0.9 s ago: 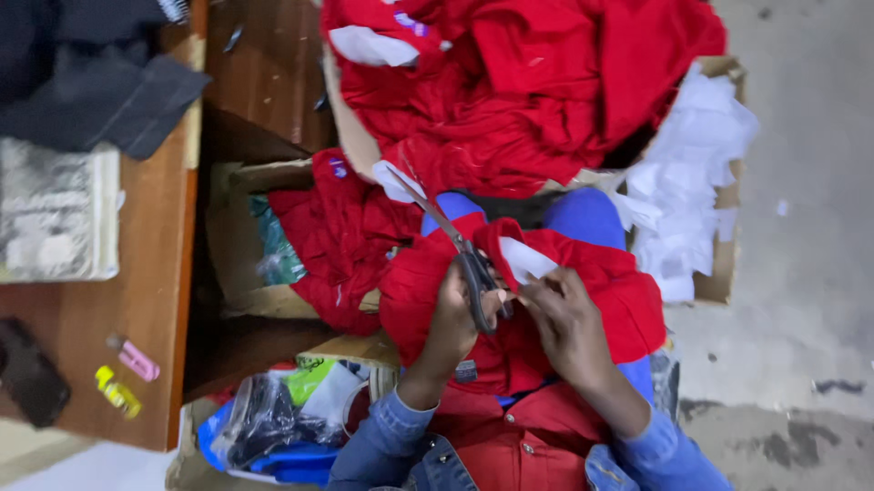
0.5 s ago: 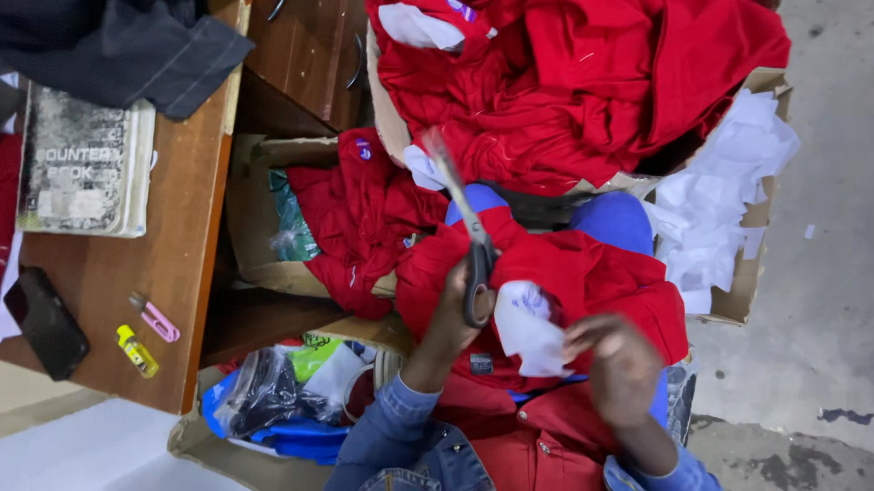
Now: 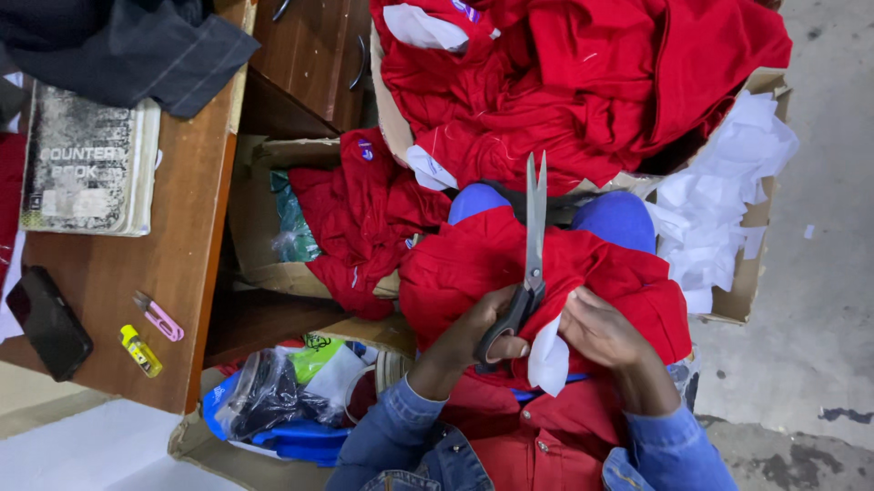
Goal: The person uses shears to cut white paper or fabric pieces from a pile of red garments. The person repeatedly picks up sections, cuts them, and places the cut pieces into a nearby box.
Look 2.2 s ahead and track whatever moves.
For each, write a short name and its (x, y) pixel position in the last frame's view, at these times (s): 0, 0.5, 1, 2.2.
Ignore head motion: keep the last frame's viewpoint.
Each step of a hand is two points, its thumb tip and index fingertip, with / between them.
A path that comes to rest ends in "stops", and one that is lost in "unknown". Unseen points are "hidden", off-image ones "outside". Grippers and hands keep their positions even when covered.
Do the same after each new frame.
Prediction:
black-handled shears: (533, 280) (484, 227) (525, 277) (478, 234)
left hand: (526, 352)/(535, 316) (494, 273)/(505, 248) (572, 330)/(543, 282) (518, 281)/(493, 246)
right hand: (561, 304)/(543, 293) (565, 320)/(560, 297) (609, 277)/(606, 265) (624, 309)/(657, 294)

